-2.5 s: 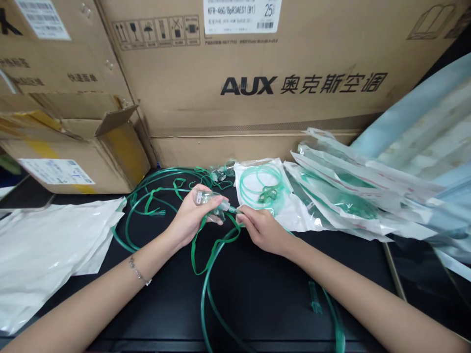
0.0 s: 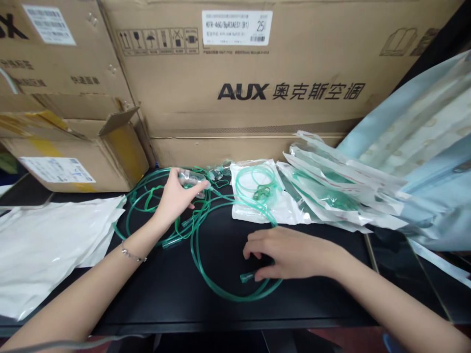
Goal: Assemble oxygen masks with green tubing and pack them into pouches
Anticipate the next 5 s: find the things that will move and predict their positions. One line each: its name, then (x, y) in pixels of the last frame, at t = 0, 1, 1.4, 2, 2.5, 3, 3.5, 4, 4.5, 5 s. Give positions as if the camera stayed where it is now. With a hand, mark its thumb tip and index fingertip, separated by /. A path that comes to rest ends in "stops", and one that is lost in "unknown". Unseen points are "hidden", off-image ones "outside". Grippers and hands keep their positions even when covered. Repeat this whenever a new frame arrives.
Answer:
clear oxygen mask with green strap: (190, 180) (200, 189) (202, 192) (207, 200) (202, 202) (204, 203) (203, 204) (200, 209) (201, 212) (211, 212)
green oxygen tubing: (235, 250) (227, 258) (225, 254) (225, 250) (224, 242) (222, 247) (224, 250) (221, 258) (219, 266) (219, 270)
left hand: (210, 182)/(191, 175) (214, 195)/(199, 191) (215, 198)/(199, 185) (217, 208)/(218, 200) (217, 202)/(213, 201) (214, 212)/(213, 206) (217, 208)/(215, 206) (218, 209)/(215, 210) (214, 220)/(216, 215) (216, 216)/(224, 214)
right hand: (256, 269)/(252, 261) (215, 201)/(220, 200) (223, 201)/(230, 204) (221, 215)/(224, 211) (234, 210)/(237, 212) (243, 236)/(248, 235) (206, 241)/(199, 244) (218, 225)/(219, 225) (232, 222)/(233, 221) (233, 230)/(243, 223)

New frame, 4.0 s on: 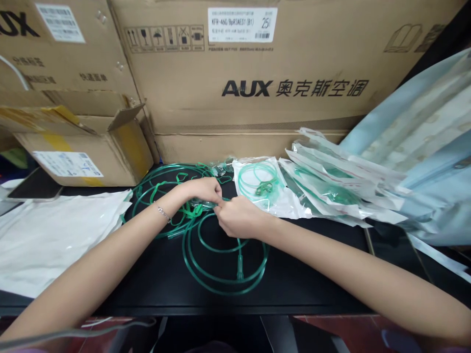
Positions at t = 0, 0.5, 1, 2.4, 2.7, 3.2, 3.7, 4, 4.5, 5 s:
clear oxygen mask with green strap: (204, 203) (206, 206) (215, 206) (221, 203) (222, 204) (220, 208) (220, 211) (220, 212) (219, 207) (220, 194)
green oxygen tubing: (224, 249) (223, 257) (223, 261) (215, 254) (214, 247) (220, 247) (224, 247) (225, 248) (224, 250) (232, 248)
left hand: (222, 203)/(218, 204) (218, 214)/(219, 209) (220, 210)/(228, 208) (230, 206)/(234, 204) (227, 206)/(235, 205) (222, 209)/(234, 208) (230, 213)/(235, 210) (231, 215)/(236, 212) (231, 209)/(235, 205) (234, 185)/(231, 176)
right hand: (222, 218)/(223, 218) (235, 216)/(237, 215) (237, 223)/(246, 216) (235, 257)/(226, 260) (234, 256)/(222, 262) (242, 255)/(237, 255) (219, 247)/(213, 239) (217, 245)/(219, 247) (226, 228)/(225, 211) (237, 203)/(227, 192)

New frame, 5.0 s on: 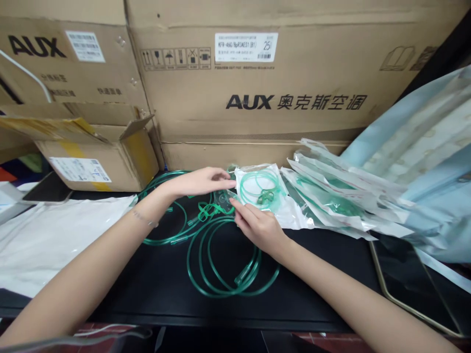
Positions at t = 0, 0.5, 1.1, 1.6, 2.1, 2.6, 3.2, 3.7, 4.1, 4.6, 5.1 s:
clear oxygen mask with green strap: (223, 202) (233, 192) (232, 197) (228, 196) (233, 195) (238, 193) (234, 196) (227, 204) (226, 204) (222, 207) (223, 208)
left hand: (236, 193)/(233, 185) (224, 202)/(215, 210) (228, 194)/(236, 200) (216, 217)/(230, 193) (226, 221)/(236, 202) (231, 210)/(231, 211) (235, 193)/(232, 196) (229, 204)/(233, 203) (225, 227)/(232, 205) (223, 206)/(224, 210) (220, 226)/(226, 208)
right hand: (239, 211)/(229, 200) (245, 206)/(237, 195) (234, 212)/(229, 197) (238, 204)/(229, 199) (250, 195)/(239, 194) (255, 193)/(244, 190) (246, 204)/(235, 204) (239, 209)/(223, 196) (232, 203)/(223, 194) (221, 214)/(226, 208) (226, 210)/(228, 207)

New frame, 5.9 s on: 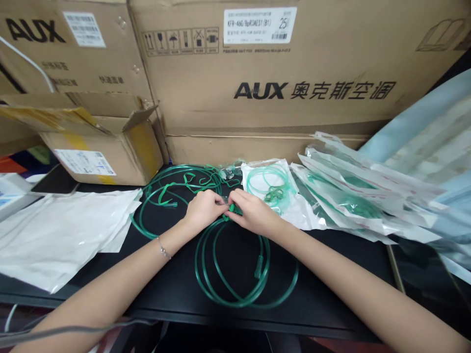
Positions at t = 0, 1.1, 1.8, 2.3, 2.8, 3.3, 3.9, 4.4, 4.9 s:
clear oxygen mask with green strap: (228, 205) (236, 212) (237, 225) (237, 225) (230, 227) (234, 230) (238, 232) (234, 221) (227, 207)
green oxygen tubing: (240, 263) (240, 263) (240, 263) (240, 263) (240, 263) (243, 267) (241, 273) (239, 264) (234, 248)
white and clear pouch: (68, 235) (52, 218) (253, 156) (277, 183) (272, 181) (273, 184) (272, 186) (273, 185) (277, 185)
left hand: (227, 205)/(226, 212) (95, 199)/(89, 204) (255, 194)/(254, 200) (278, 199)/(281, 203) (237, 231)/(237, 208) (238, 232)/(226, 223) (238, 242)/(230, 231) (243, 230)/(240, 218) (234, 217)/(234, 208)
right hand: (228, 213)/(230, 210) (233, 220)/(230, 198) (279, 179)/(287, 142) (269, 208)/(257, 188) (275, 189)/(268, 185) (280, 187)/(272, 183) (274, 195)/(265, 192) (265, 206)/(258, 199) (271, 196)/(270, 199)

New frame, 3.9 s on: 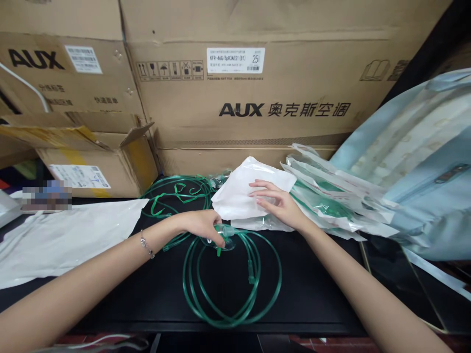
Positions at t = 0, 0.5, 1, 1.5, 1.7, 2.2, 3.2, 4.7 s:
clear oxygen mask with green strap: (222, 236) (217, 225) (210, 212) (215, 210) (216, 214) stops
green oxygen tubing: (228, 277) (225, 267) (220, 251) (223, 247) (231, 250) (227, 248) (230, 249) (235, 245)
white and clear pouch: (250, 192) (251, 191) (254, 191) (248, 187) (248, 187) (242, 184) (225, 186) (224, 191)
left hand: (224, 247)/(216, 237) (227, 234)/(225, 223) (218, 222)/(219, 213) (227, 212)/(219, 205) (230, 216)/(227, 210) (229, 204)/(225, 204) (221, 204)/(217, 202) (222, 223)/(211, 210)
right hand: (255, 200)/(247, 198) (248, 211)/(242, 205) (253, 201)/(252, 204) (249, 207)/(247, 210) (250, 206)/(248, 208) (246, 218)/(242, 218) (237, 217)/(251, 196) (243, 215)/(245, 203)

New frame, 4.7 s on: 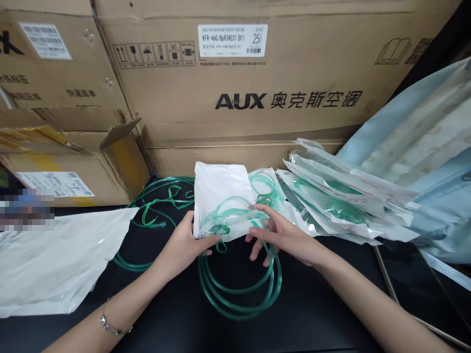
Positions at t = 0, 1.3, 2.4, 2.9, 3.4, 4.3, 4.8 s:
clear oxygen mask with green strap: (217, 227) (218, 228) (228, 223) (229, 214) (257, 211) (245, 212) (238, 222)
green oxygen tubing: (239, 260) (238, 239) (240, 231) (242, 220) (248, 206) (229, 236) (225, 253)
white and clear pouch: (224, 200) (227, 199) (222, 203) (217, 194) (228, 204) (215, 263) (213, 263)
left hand: (223, 235)/(210, 218) (222, 238)/(217, 226) (223, 236)/(223, 229) (231, 232)/(228, 220) (269, 250)/(267, 231) (224, 183)/(221, 178) (222, 181)/(209, 185)
right hand: (248, 227)/(248, 209) (250, 216)/(259, 220) (254, 216)/(257, 209) (278, 199)/(267, 192) unknown

